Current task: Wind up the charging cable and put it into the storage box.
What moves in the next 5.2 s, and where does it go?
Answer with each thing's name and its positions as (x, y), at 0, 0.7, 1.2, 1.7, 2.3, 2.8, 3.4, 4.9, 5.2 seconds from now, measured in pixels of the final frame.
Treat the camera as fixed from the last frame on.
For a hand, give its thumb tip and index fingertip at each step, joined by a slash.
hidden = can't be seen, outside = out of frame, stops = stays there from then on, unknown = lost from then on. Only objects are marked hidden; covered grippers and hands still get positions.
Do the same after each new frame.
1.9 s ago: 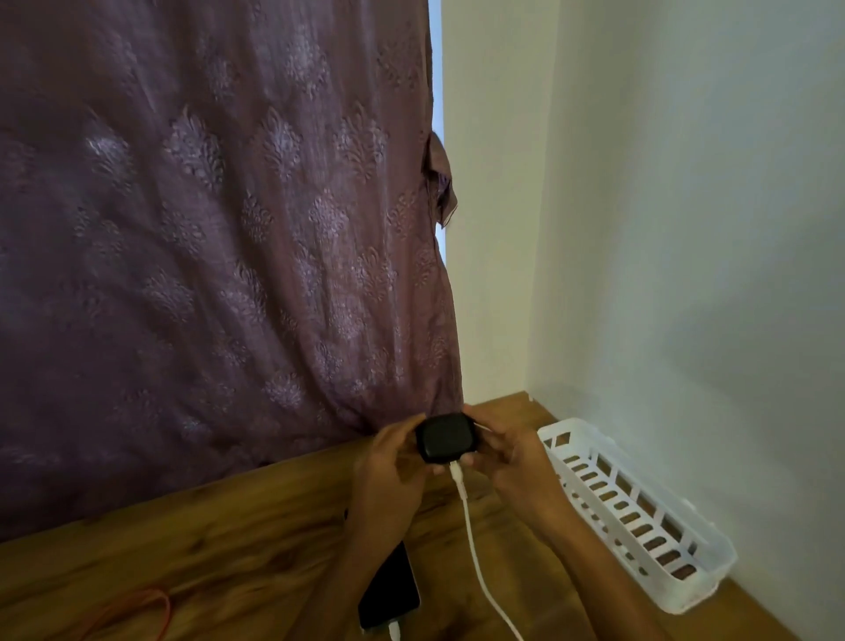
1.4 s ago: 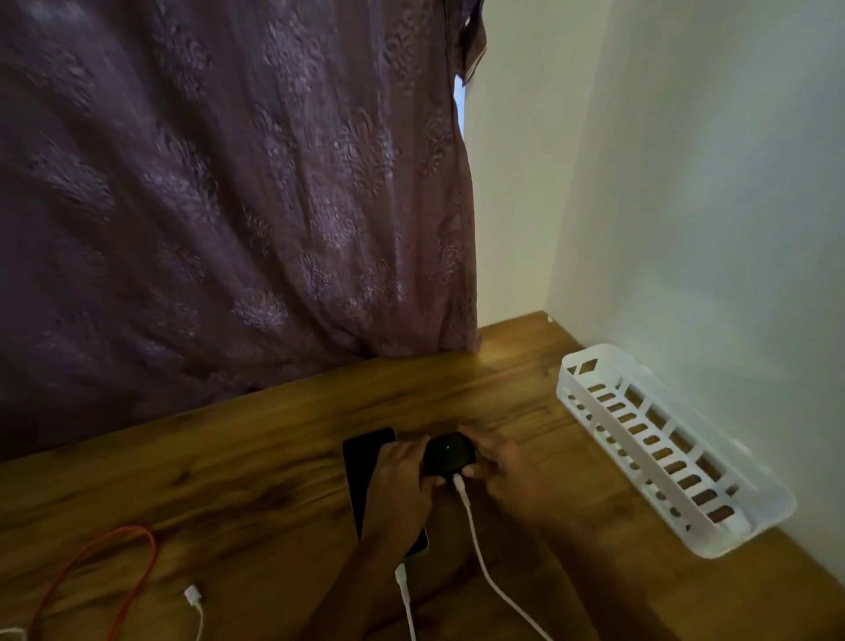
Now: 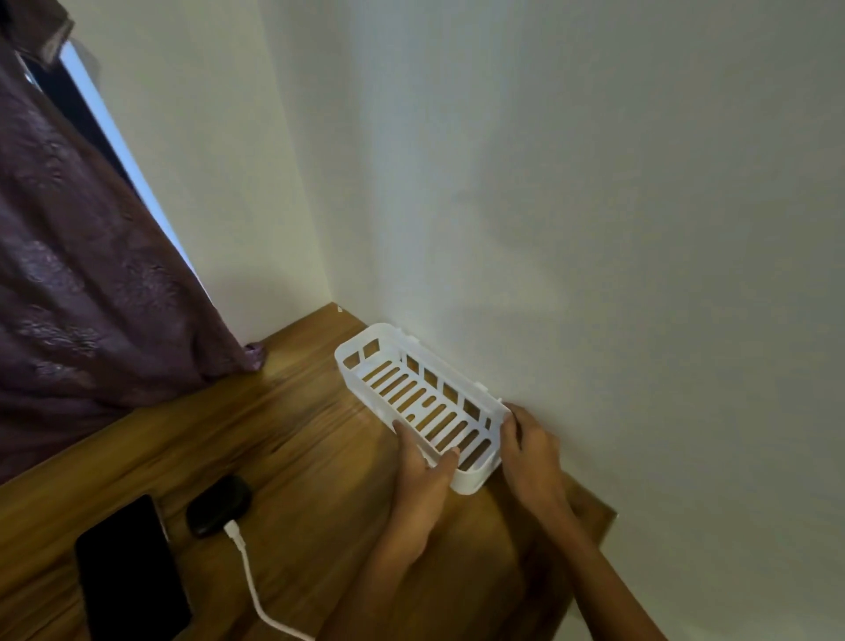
white slotted storage basket: (422, 406) (307, 471) outside outside outside outside stops
left hand: (460, 443)/(407, 408) (321, 561)/(276, 485) outside outside unknown
right hand: (498, 414)/(493, 409) (412, 514)/(402, 485) outside outside outside unknown

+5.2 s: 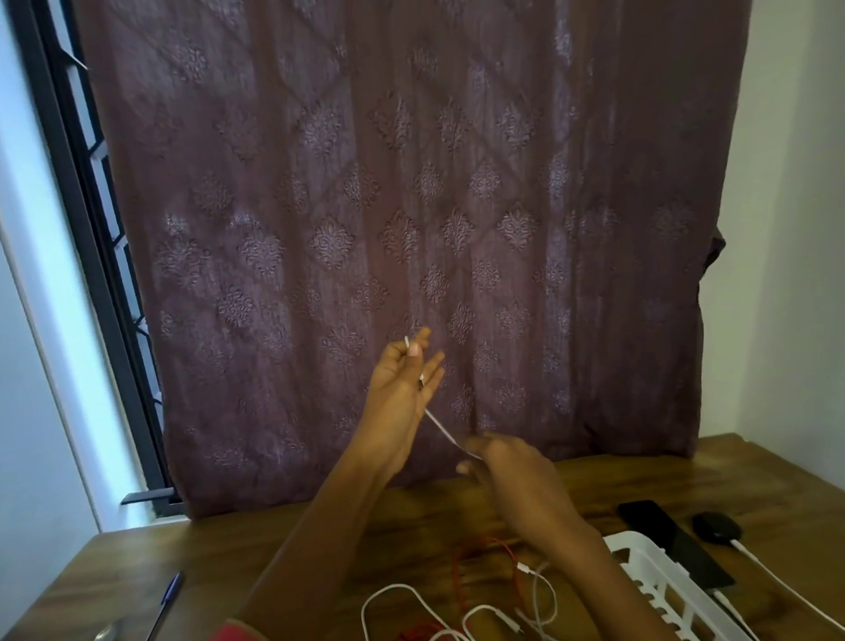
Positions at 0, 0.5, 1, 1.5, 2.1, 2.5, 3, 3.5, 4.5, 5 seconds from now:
white charging cable: (446, 434) (459, 411) (468, 396) (453, 395) (463, 430) (468, 420) (461, 390) (463, 379) (420, 393) (445, 409)
left hand: (418, 344)/(432, 350) (453, 386)/(470, 388) (449, 361)/(466, 380) (420, 349)/(444, 349) (455, 403)/(473, 429) (448, 379)/(463, 410) (420, 362)/(446, 379) (414, 379)/(440, 400) (377, 368)/(405, 384) (410, 386)/(433, 406)
right hand: (456, 457)/(444, 435) (455, 385)/(456, 386) (471, 350)/(471, 364) (469, 441)/(469, 457) (466, 413)/(461, 412) (480, 389)/(484, 386) (481, 444)/(475, 421) (487, 426)/(489, 430) (534, 476)/(522, 484) (510, 463)/(503, 467)

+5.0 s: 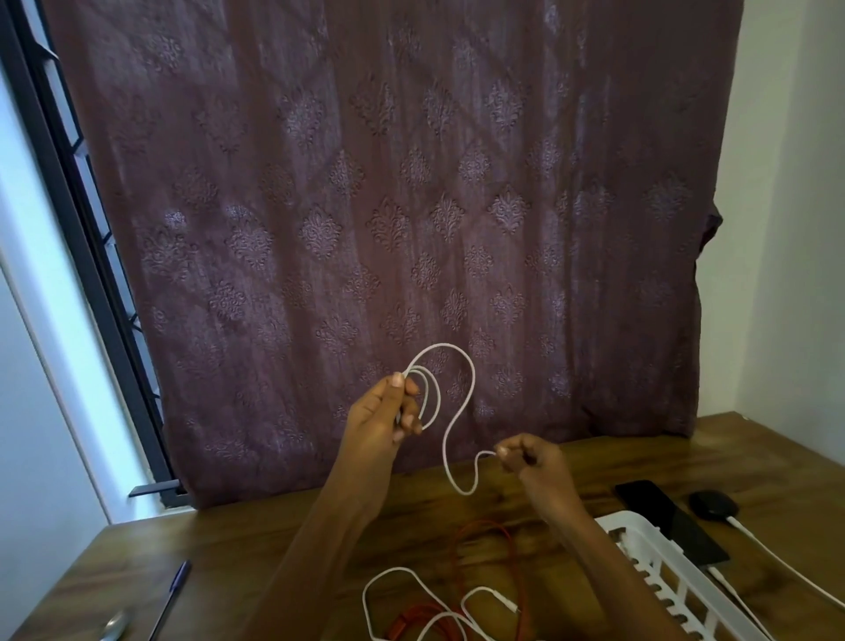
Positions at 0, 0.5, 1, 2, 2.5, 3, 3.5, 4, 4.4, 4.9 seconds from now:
white charging cable: (437, 397) (439, 387) (396, 409) (429, 381) (376, 353) (430, 394) (455, 402) (452, 408) (441, 399) (430, 402)
left hand: (396, 374)/(419, 394) (396, 362)/(427, 374) (384, 366)/(404, 354) (397, 357)/(418, 365) (347, 331)/(375, 324) (416, 372)/(445, 388) (420, 365)/(448, 386) (417, 373)/(444, 400) (405, 371)/(435, 392) (391, 373)/(417, 395)
right hand: (502, 447)/(495, 451) (453, 409)/(462, 394) (433, 435)/(417, 437) (450, 366)/(443, 390) (457, 439)/(429, 413) (448, 361)/(435, 352) (458, 381)/(447, 377) (460, 410)/(449, 385) (444, 412)/(452, 374) (468, 375)/(466, 401)

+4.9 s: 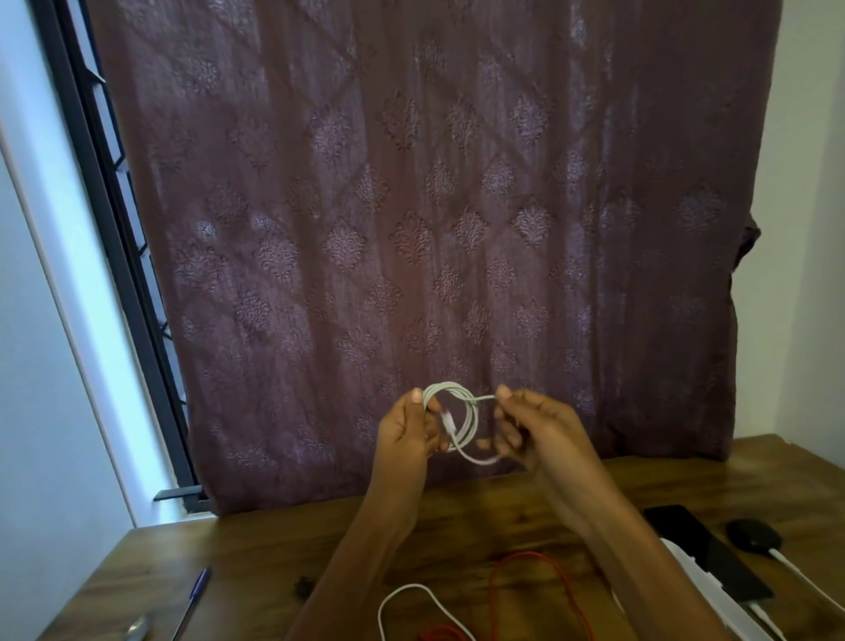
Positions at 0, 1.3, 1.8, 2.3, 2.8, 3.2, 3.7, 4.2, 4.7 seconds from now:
white charging cable: (454, 419) (468, 449) (467, 435) (457, 432) (458, 438) (441, 432) (474, 471) (463, 449) (460, 449)
left hand: (414, 388)/(441, 411) (456, 419)/(469, 410) (452, 407)/(464, 394) (441, 404)/(453, 386) (434, 411)/(449, 393) (422, 404)/(431, 394) (471, 432)/(477, 406) (443, 414)/(451, 405) (439, 419)/(443, 408)
right hand: (494, 392)/(491, 419) (487, 405)/(472, 419) (499, 408)/(495, 410) (476, 434)/(472, 423) (480, 420)/(460, 409) (485, 436)/(474, 434) (485, 432)/(477, 440) (493, 431)/(492, 432) (479, 431)/(474, 425)

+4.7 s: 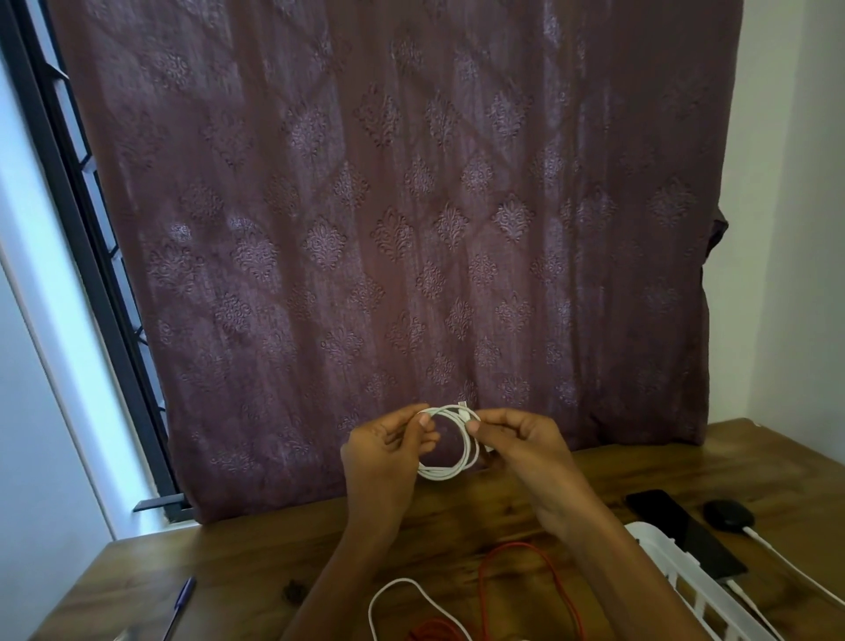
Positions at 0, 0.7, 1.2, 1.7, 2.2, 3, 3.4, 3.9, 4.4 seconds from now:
white charging cable: (446, 443) (445, 450) (438, 455) (457, 471) (563, 542) outside outside outside outside
white charging cable: (424, 599) (424, 599) (424, 599) (424, 599) (424, 599) (424, 599) (424, 599) (424, 599) outside
left hand: (425, 415)/(428, 403) (424, 427)/(437, 400) (409, 431)/(429, 402) (430, 441)/(450, 418) (509, 496)/(519, 469) outside/(707, 631) outside/(698, 637) outside/(677, 615) outside/(508, 630)
right hand: (464, 425)/(459, 419) (468, 417)/(463, 417) (450, 427)/(440, 448) (467, 455)/(453, 447) (563, 546)/(565, 518) outside outside outside outside

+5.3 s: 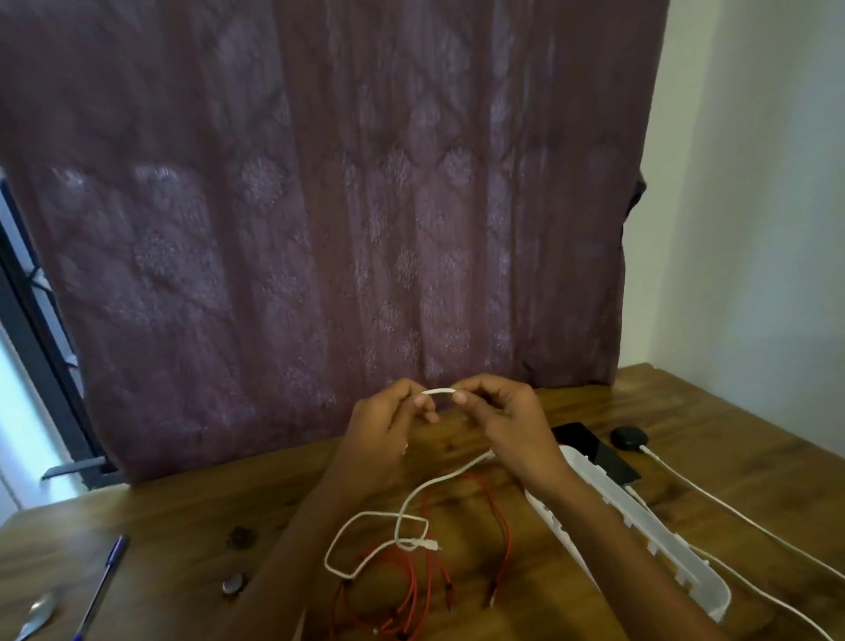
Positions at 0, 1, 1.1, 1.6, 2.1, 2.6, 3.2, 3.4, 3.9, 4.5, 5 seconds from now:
white charging cable: (422, 469) (398, 370) (397, 370) (389, 340) (361, 325) (308, 351) (370, 361) (372, 368) (353, 374) (393, 398) (404, 406)
left hand: (419, 385)/(434, 404) (348, 295)/(347, 276) (340, 303)/(327, 280) (376, 327)/(414, 327) (321, 291)/(365, 292) (297, 310)/(312, 282) (347, 328)/(391, 351) (341, 328)/(375, 349) (320, 316)/(344, 298) (389, 370)/(414, 388) (382, 355)/(407, 393)
right hand: (451, 390)/(444, 397) (401, 394)/(398, 381) (404, 397)/(401, 386) (397, 298)/(396, 296) (390, 331)/(367, 297) (402, 404)/(360, 385) (395, 311)/(370, 304) (407, 331)/(366, 308) (392, 427)/(380, 399) (408, 393)/(396, 390) (423, 352)/(399, 350)

